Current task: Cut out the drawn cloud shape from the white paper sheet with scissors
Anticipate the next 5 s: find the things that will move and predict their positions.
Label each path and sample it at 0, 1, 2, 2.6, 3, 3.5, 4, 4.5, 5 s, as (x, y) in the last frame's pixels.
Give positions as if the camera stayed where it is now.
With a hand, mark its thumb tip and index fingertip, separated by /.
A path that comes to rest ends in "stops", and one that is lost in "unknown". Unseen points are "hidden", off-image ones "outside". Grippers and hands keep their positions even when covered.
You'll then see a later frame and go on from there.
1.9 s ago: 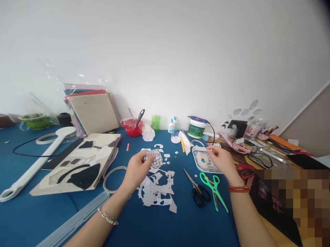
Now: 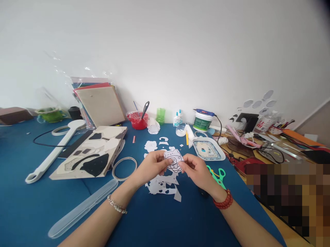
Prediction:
paper cutout with black line drawing: (174, 161) (160, 145) (175, 167) (180, 171) (197, 152) (191, 158) (190, 159) (194, 154) (181, 165)
left hand: (175, 159)/(171, 164) (159, 142)/(153, 152) (177, 161)/(168, 169) (179, 165)/(175, 171) (172, 158)/(169, 164) (154, 144)/(152, 141) (155, 145)/(154, 142) (172, 147)/(170, 144) (179, 165)/(176, 163)
right hand: (179, 162)/(183, 169) (192, 164)/(201, 173) (191, 157)/(188, 156) (182, 161)/(182, 164) (198, 147)/(198, 149) (194, 151)/(194, 154) (192, 152)/(192, 156) (197, 149)/(196, 151) (182, 156)/(182, 161)

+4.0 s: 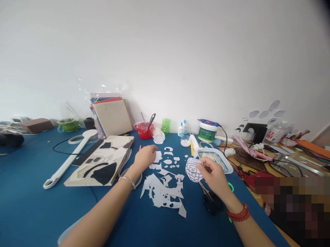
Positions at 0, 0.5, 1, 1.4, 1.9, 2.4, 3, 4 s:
paper cutout with black line drawing: (194, 169) (198, 165) (186, 176) (162, 157) (162, 156) (166, 159) (178, 174) (185, 168)
left hand: (160, 155)/(159, 151) (176, 157)/(175, 154) (184, 175)/(180, 174) (161, 153)/(160, 158) (161, 153)/(160, 159) (164, 156)/(163, 162) (177, 168)/(174, 176) (176, 206)/(179, 185)
right hand: (197, 162)/(197, 166) (201, 159)/(201, 162) (186, 167)/(187, 171) (179, 165)/(182, 166) (179, 166)/(181, 167) (181, 159)/(182, 160) (180, 174)/(182, 177) (186, 167)/(192, 174)

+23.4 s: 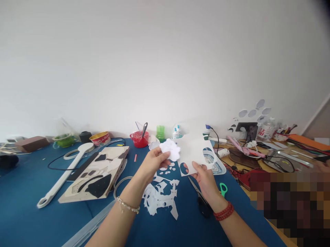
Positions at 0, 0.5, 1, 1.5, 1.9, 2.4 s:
white card sheet with cut holes: (194, 148) (187, 147) (186, 145) (190, 148) (187, 149) (187, 155)
white cloud-shaped paper cutout: (170, 150) (184, 159) (183, 155) (187, 158) (185, 159) (182, 165)
left hand: (171, 152)/(171, 152) (184, 160)/(180, 161) (184, 155)/(181, 160) (182, 159)/(172, 150) (183, 156)/(182, 157) (180, 158)/(180, 159)
right hand: (191, 162)/(190, 158) (188, 169)/(185, 160) (186, 170)/(182, 165) (191, 164)/(190, 156) (188, 165)/(185, 160) (186, 169)/(189, 169)

